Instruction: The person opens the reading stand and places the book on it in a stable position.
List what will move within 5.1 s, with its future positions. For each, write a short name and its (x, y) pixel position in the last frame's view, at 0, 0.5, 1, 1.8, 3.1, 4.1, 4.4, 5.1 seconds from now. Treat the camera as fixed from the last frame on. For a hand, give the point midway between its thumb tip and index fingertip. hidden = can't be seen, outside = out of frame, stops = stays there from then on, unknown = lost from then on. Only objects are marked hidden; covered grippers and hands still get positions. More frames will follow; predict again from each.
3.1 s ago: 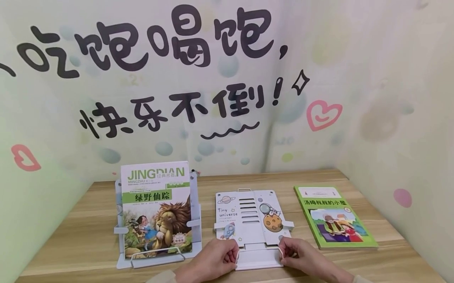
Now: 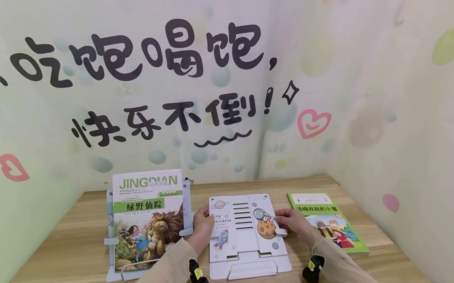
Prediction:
left hand: (210, 212) (210, 209) (210, 205) (211, 199) (273, 190) (276, 200) (276, 208) (276, 219)
right hand: (274, 216) (274, 214) (278, 212) (280, 212) (284, 218) (285, 211) (282, 211) (279, 218)

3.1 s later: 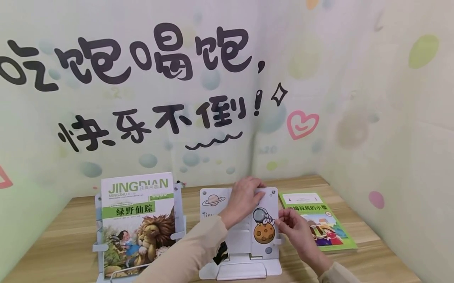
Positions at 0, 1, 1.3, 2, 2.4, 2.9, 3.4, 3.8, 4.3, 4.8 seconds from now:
white astronaut-print reading stand: (239, 229) (235, 232) (235, 233) (235, 236) (234, 239) (237, 236) (237, 232) stops
left hand: (264, 190) (267, 200) (266, 208) (266, 218) (266, 221) (263, 221) (252, 216) (242, 218) stops
right hand: (275, 218) (276, 211) (274, 211) (271, 218) (274, 218) (284, 220) (293, 225) (285, 224) (271, 244) (265, 249)

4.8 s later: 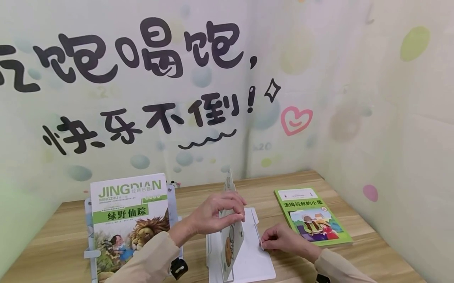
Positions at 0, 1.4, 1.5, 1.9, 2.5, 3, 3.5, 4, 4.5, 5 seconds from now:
white astronaut-print reading stand: (231, 232) (235, 232) (235, 232) (236, 232) (235, 233) (236, 233) (235, 230) (236, 227) (236, 228) (240, 218)
left hand: (240, 219) (253, 218) (253, 219) (255, 220) (257, 220) (259, 221) (252, 195) (230, 182) (232, 187) (213, 189)
right hand: (261, 246) (259, 247) (259, 247) (256, 248) (258, 249) (256, 248) (261, 251) (239, 259) (241, 256) (275, 228)

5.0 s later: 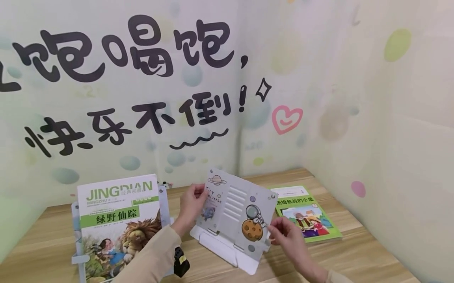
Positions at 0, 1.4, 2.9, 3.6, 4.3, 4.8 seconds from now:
white astronaut-print reading stand: (233, 218) (226, 211) (226, 220) stops
green paperback book: (303, 213) (303, 213) (303, 213) (303, 214) (312, 211) (308, 204)
left hand: (205, 189) (190, 205) (275, 228) (285, 223) (295, 229) (284, 222)
right hand: (268, 227) (258, 198) (325, 216) (324, 220) (326, 217) (330, 210)

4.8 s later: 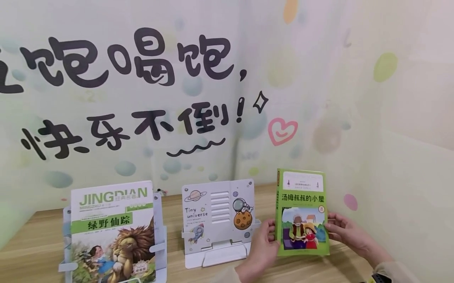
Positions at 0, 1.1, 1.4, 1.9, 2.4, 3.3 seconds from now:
green paperback book: (302, 213) (235, 185) (229, 188) (224, 193) (222, 204) (221, 215)
left hand: (278, 232) (207, 200) (200, 199) (196, 206) (195, 217) (195, 222)
right hand: (324, 221) (257, 193) (251, 193) (247, 198) (245, 206) (246, 217)

